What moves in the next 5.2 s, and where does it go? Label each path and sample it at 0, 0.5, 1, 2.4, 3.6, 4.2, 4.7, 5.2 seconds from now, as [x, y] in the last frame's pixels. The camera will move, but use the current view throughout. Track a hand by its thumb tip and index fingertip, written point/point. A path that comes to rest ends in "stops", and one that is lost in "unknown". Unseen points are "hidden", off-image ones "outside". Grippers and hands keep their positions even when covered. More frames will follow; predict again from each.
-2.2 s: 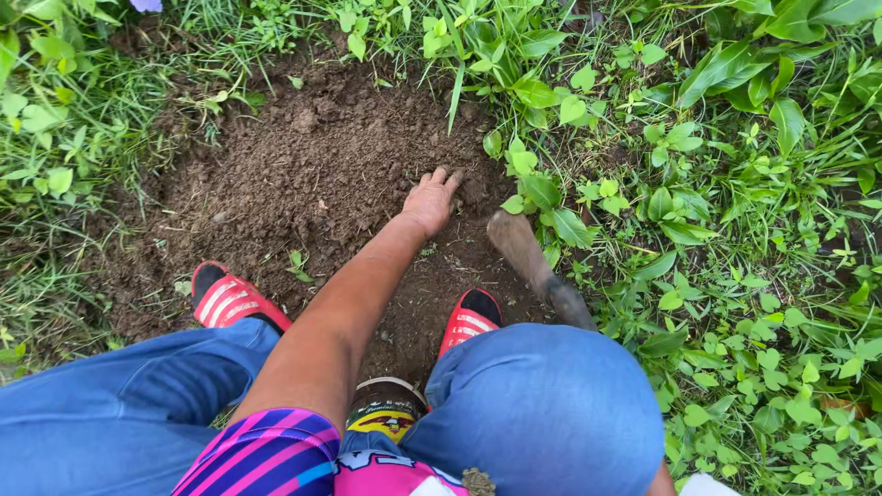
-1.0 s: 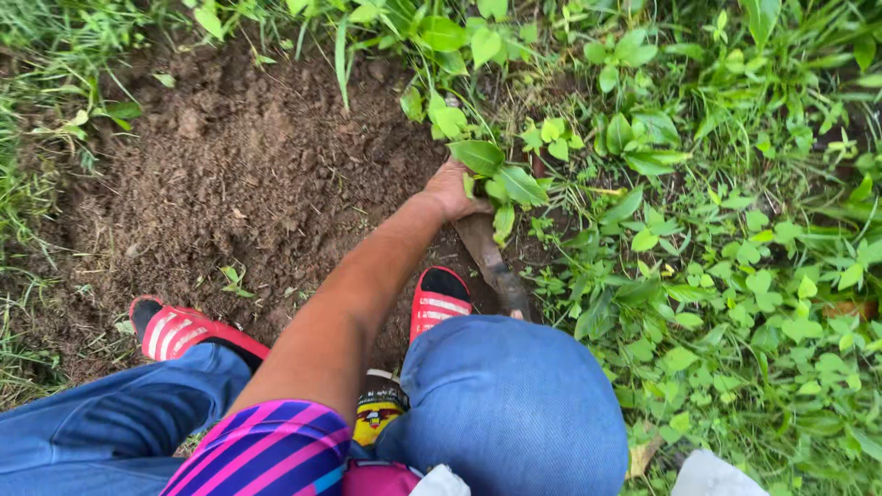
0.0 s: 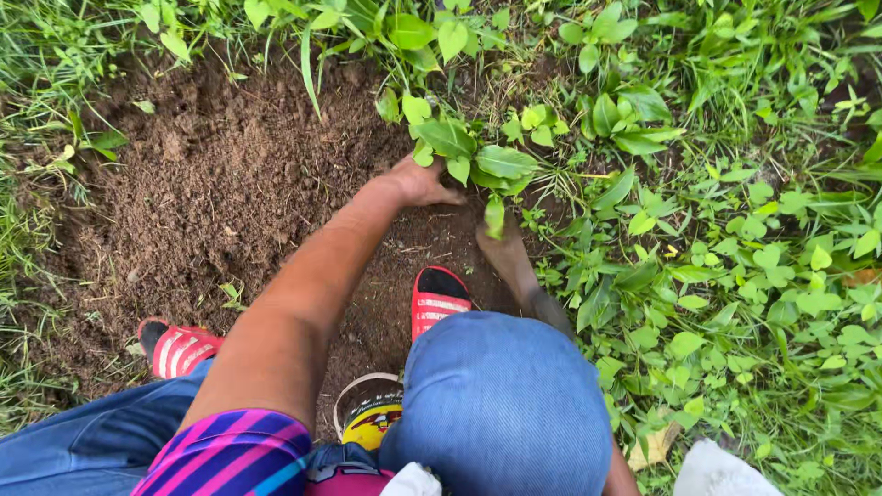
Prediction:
rusty bolo digging knife: [526, 287] [526, 290] [495, 246] [485, 197] [455, 180] [441, 175] [438, 161] [469, 174]
broad-leaved weed: [475, 158] [495, 151] [469, 118] hidden hidden hidden hidden hidden
left hand: [463, 196]/[462, 144] [487, 171]/[491, 157] [458, 146]/[455, 149] [455, 130]/[460, 111] [424, 102]/[424, 88] [361, 75]/[349, 51] [404, 88]/[408, 74] [353, 41]/[341, 18]
right hand: [520, 284]/[510, 292] [526, 288]/[513, 300] [504, 290]/[517, 285] [484, 242]/[496, 243] [464, 214]/[467, 221] [463, 220]/[460, 231] [441, 193]/[445, 204] [498, 217]/[488, 228]

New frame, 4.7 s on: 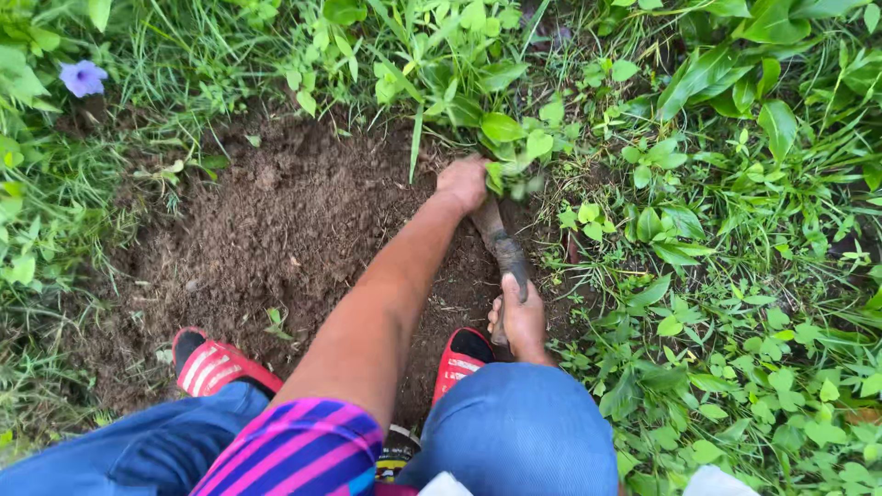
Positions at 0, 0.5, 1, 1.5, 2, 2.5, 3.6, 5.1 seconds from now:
rusty bolo digging knife: [503, 248] [534, 266] [524, 238] [520, 243] [471, 253] [473, 214] [486, 216] [519, 334]
clump of grass and weeds: [455, 80] [455, 80] [455, 80] [463, 82] [445, 109] [419, 77] [486, 92] [537, 95]
left hand: [481, 180]/[485, 169] [444, 135]/[438, 115] [469, 136]/[456, 101] [465, 115]/[459, 108] [436, 154]/[437, 143] [421, 144]/[387, 98] [437, 130]/[441, 114] [431, 181]/[410, 118]
right hand: [502, 276]/[502, 286] [558, 310]/[542, 316] [552, 265]/[529, 282] [543, 258]/[522, 276] [468, 284]/[491, 276] [505, 251]/[487, 271] [511, 244]/[491, 264] [493, 317]/[486, 321]

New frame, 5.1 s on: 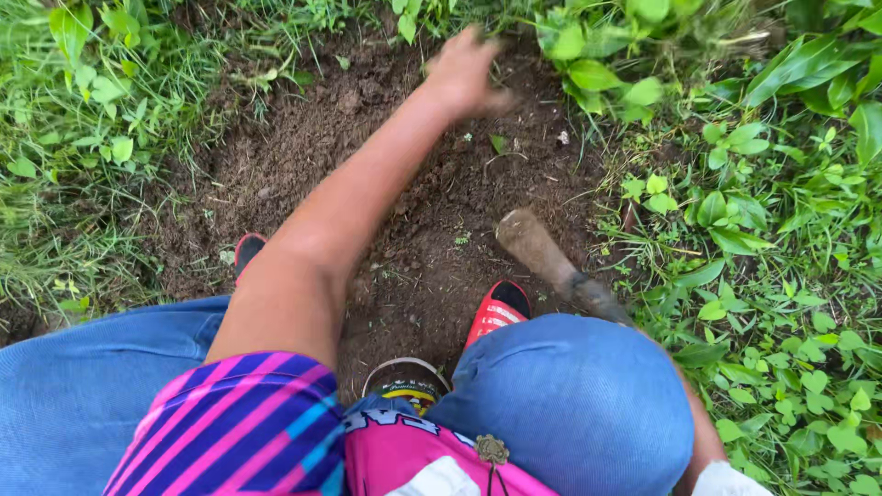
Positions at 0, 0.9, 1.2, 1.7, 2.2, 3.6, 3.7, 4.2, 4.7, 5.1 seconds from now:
rusty bolo digging knife: [568, 280] [518, 285] [514, 282] [530, 287] [540, 268] [265, 287] [265, 256] [224, 343] [234, 339] [261, 295]
left hand: [517, 111]/[509, 44] [436, 279]/[460, 226] [443, 230]/[456, 216] [409, 266]/[417, 225] [316, 258]/[310, 250] [247, 272]/[247, 269] [241, 267]/[246, 265] [136, 269]/[121, 276] [251, 290]/[270, 285] [274, 286]/[293, 283]
right hand: [546, 259]/[535, 264] [534, 282]/[525, 281] [554, 306]/[544, 299] [545, 300]/[537, 284] [575, 330]/[569, 276] [298, 314]/[293, 275] [285, 296]/[303, 264] [268, 366]/[257, 334] [278, 358]/[266, 327] [303, 332]/[279, 307]

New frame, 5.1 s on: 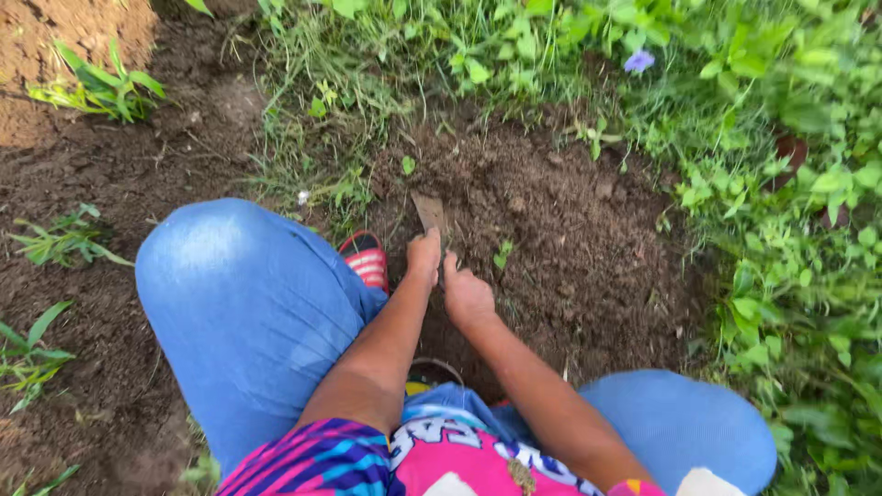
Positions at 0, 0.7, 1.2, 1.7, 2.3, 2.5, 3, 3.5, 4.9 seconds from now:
rusty bolo digging knife: [433, 225] [465, 243] [462, 234] [482, 272] [490, 262] [458, 245] [423, 240] [473, 227] [452, 270]
left hand: [435, 226]/[440, 235] [476, 243]/[481, 253] [475, 235]/[465, 244] [484, 272]/[490, 285] [503, 253]/[485, 262] [467, 248]/[465, 256] [423, 246]/[429, 254] [479, 233]/[473, 242] [457, 268]/[459, 277]
right hand: [456, 281]/[456, 249] [492, 313]/[502, 286] [475, 295]/[486, 270] [495, 341]/[505, 321] [491, 320]/[511, 294] [475, 327]/[489, 291] [444, 297]/[449, 275] [484, 303]/[498, 274] [471, 340]/[483, 312]

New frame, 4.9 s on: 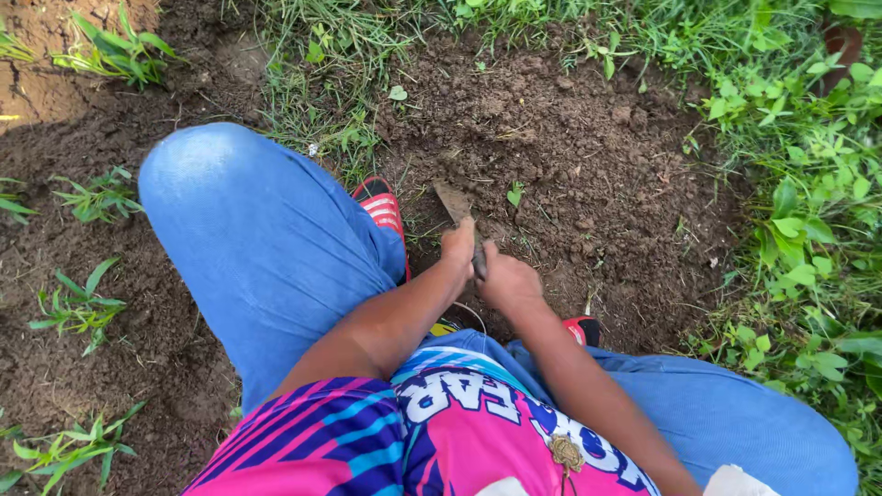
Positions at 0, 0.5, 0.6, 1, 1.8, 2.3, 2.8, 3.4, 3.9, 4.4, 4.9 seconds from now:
rusty bolo digging knife: [460, 215] [454, 189] [461, 202] [478, 205] [484, 234] [571, 202] [580, 216] [579, 206] [578, 205] [578, 195] [574, 179]
left hand: [468, 215]/[472, 226] [457, 205]/[458, 218] [470, 194]/[461, 208] [499, 206]/[485, 213] [481, 234]/[483, 248] [491, 159]/[481, 175] [474, 175]/[461, 150] [528, 139]/[529, 114] [521, 137]/[528, 137] [553, 147]/[568, 116] [575, 102]/[586, 91]
right hand: [480, 278]/[491, 250] [463, 256]/[475, 232] [471, 252]/[484, 233] [493, 264]/[512, 240] [484, 284]/[502, 257] [567, 251]/[591, 227] [571, 237]/[597, 229] [569, 227]/[602, 215] [567, 226]/[596, 219] [564, 218]/[593, 214] [562, 201]/[590, 196]

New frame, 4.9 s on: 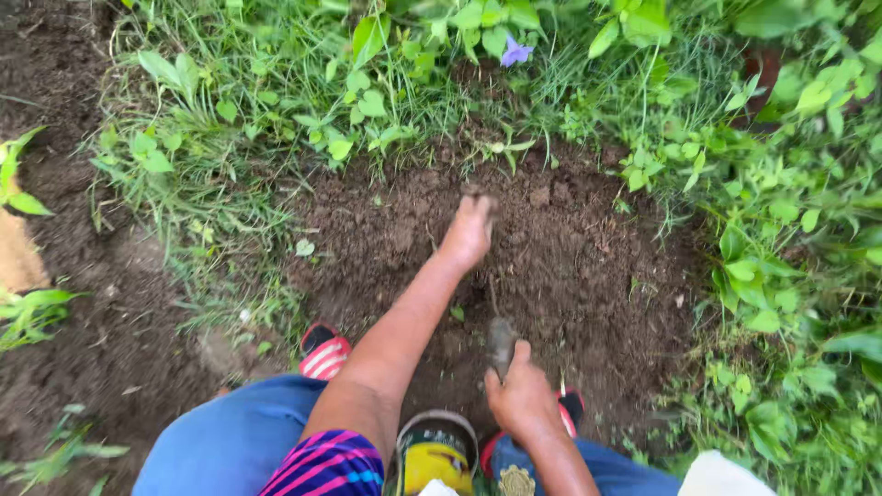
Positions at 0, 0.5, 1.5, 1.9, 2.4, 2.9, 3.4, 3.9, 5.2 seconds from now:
rusty bolo digging knife: [499, 335] [521, 354] hidden hidden hidden hidden hidden outside hidden
left hand: [486, 218]/[493, 205] [459, 245]/[456, 222] [171, 233]/[136, 199] outside outside unknown
right hand: [490, 371]/[519, 348] [514, 393]/[544, 370] unknown

